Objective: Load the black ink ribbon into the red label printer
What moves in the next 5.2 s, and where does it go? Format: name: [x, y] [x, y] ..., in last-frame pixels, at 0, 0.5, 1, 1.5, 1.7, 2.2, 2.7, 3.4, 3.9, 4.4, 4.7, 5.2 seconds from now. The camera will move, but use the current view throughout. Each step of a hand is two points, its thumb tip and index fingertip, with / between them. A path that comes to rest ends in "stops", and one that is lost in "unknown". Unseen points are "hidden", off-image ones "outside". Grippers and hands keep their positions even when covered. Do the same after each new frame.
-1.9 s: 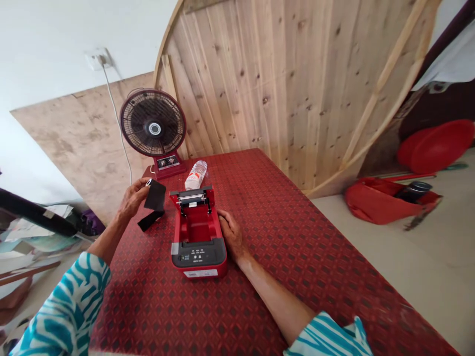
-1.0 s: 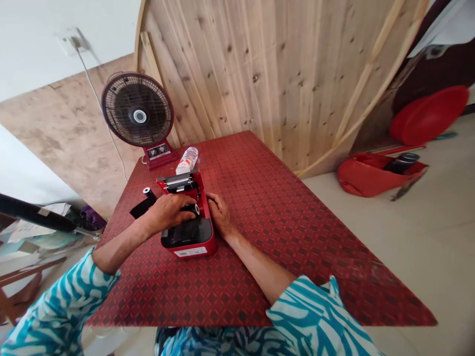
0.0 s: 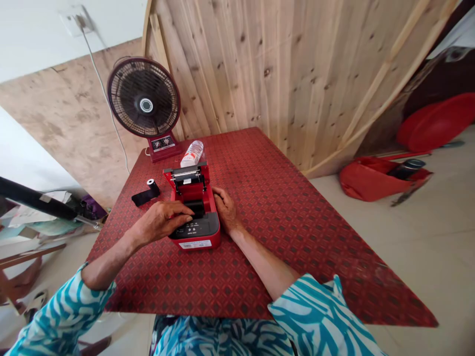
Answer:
black ink ribbon roll: [194, 209] [194, 209] [187, 211] [188, 222] hidden hidden hidden hidden hidden hidden hidden hidden
left hand: [191, 217]/[197, 217] [191, 242]/[199, 240] [188, 245]/[198, 238] [185, 247]/[196, 240] [186, 248]/[196, 240] [177, 232]/[182, 215] [161, 215]/[165, 203] [172, 219]/[175, 202] stops
right hand: [215, 195]/[208, 189] [215, 195]/[208, 189] [218, 192]/[213, 186] [214, 180]/[208, 190] [211, 197]/[209, 197] [213, 201]/[209, 189] unknown

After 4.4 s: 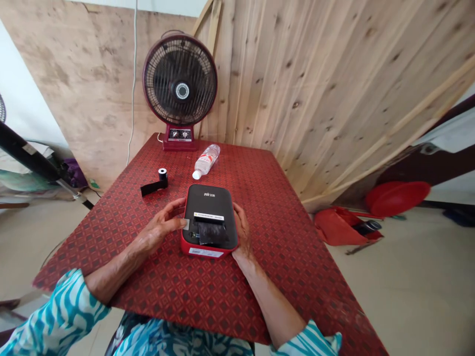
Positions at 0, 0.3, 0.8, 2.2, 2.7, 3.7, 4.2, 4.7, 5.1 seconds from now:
black ink ribbon roll: hidden hidden hidden [212, 219] [212, 219] [201, 170] [159, 175] [172, 183] [172, 183]
left hand: [187, 220]/[188, 200] [186, 221]/[188, 201] [186, 222]/[189, 200] [186, 222]/[189, 200] [190, 213]/[194, 198] [173, 180]/[173, 151] [152, 173]/[144, 166] unknown

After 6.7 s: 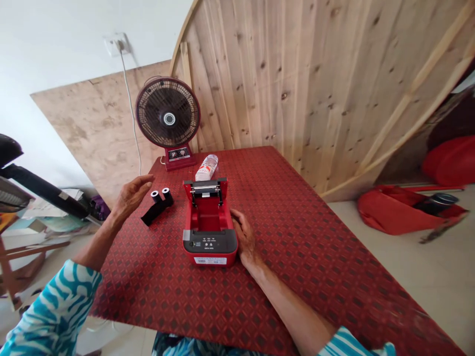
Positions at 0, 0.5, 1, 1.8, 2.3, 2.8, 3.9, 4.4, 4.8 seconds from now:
black ink ribbon roll: [168, 197] [168, 197] [166, 198] [133, 207] [163, 220] [165, 225] [189, 251] [219, 255] [213, 252]
left hand: [153, 184]/[154, 179] [163, 194]/[167, 189] [163, 196]/[166, 191] [136, 194]/[144, 189] [164, 212]/[172, 213] [163, 216]/[174, 215] [192, 262]/[201, 240] [216, 268]/[233, 244] [214, 266]/[219, 245]

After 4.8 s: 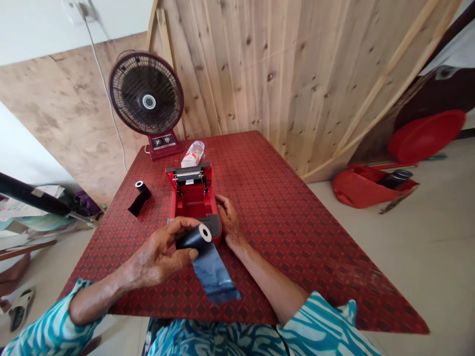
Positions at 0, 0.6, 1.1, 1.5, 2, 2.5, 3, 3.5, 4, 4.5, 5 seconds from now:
red label printer with black lid: [194, 206] [194, 206] [194, 206] [194, 206] [194, 206] [194, 206] [194, 206] [194, 206] [194, 206] [190, 215] [185, 214]
black ink ribbon roll: [194, 238] [190, 212] [196, 210] [197, 206] [194, 210] [192, 211] [191, 213] [184, 217] [175, 223] [175, 222] [173, 219]
left hand: [197, 252]/[202, 231] [193, 214]/[200, 206] [191, 211]/[198, 207] [190, 205]/[195, 199] [194, 209]/[198, 207] [192, 218]/[195, 219] [195, 234]/[198, 235] [195, 242]/[202, 243] [189, 247]/[201, 243] stops
right hand: [218, 204]/[212, 196] [217, 204]/[212, 196] [217, 204]/[211, 196] [218, 204]/[211, 196] [217, 204]/[212, 196] [217, 204]/[212, 197] [217, 204]/[212, 196] [217, 204]/[212, 197] [221, 193]/[218, 189] [213, 172]/[208, 169] [200, 183]/[207, 163]

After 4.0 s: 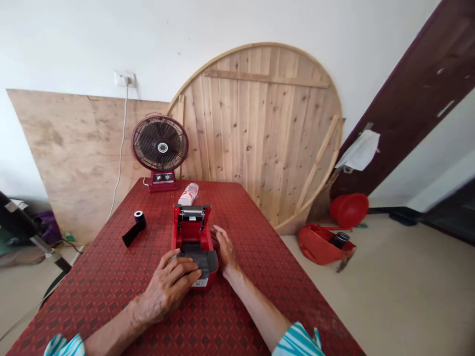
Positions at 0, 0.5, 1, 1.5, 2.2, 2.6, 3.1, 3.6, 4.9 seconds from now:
black ink ribbon roll: [191, 249] [190, 249] [188, 246] [189, 246] [195, 257] [202, 247] stops
left hand: [191, 278]/[202, 275] [191, 279]/[202, 275] [190, 280]/[202, 274] [189, 281]/[201, 275] [188, 278]/[197, 266] [182, 238]/[175, 220] [176, 239]/[177, 224] [175, 253]/[177, 227] [182, 256]/[184, 239]
right hand: [217, 231]/[212, 227] [212, 211]/[207, 208] [202, 218]/[208, 202] [208, 216]/[207, 204] [218, 244]/[206, 240] [214, 239]/[209, 230] stops

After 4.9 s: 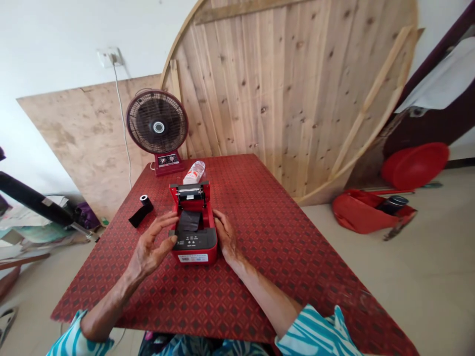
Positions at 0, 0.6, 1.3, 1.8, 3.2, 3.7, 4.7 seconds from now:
black ink ribbon roll: [190, 221] [190, 221] [196, 216] [195, 213] [198, 208] [197, 215] [158, 195]
left hand: [177, 236]/[179, 220] [191, 238]/[197, 226] [189, 227]/[194, 219] [188, 224]/[194, 216] [192, 218]/[197, 214] [193, 222]/[202, 212] [152, 202]/[153, 185]

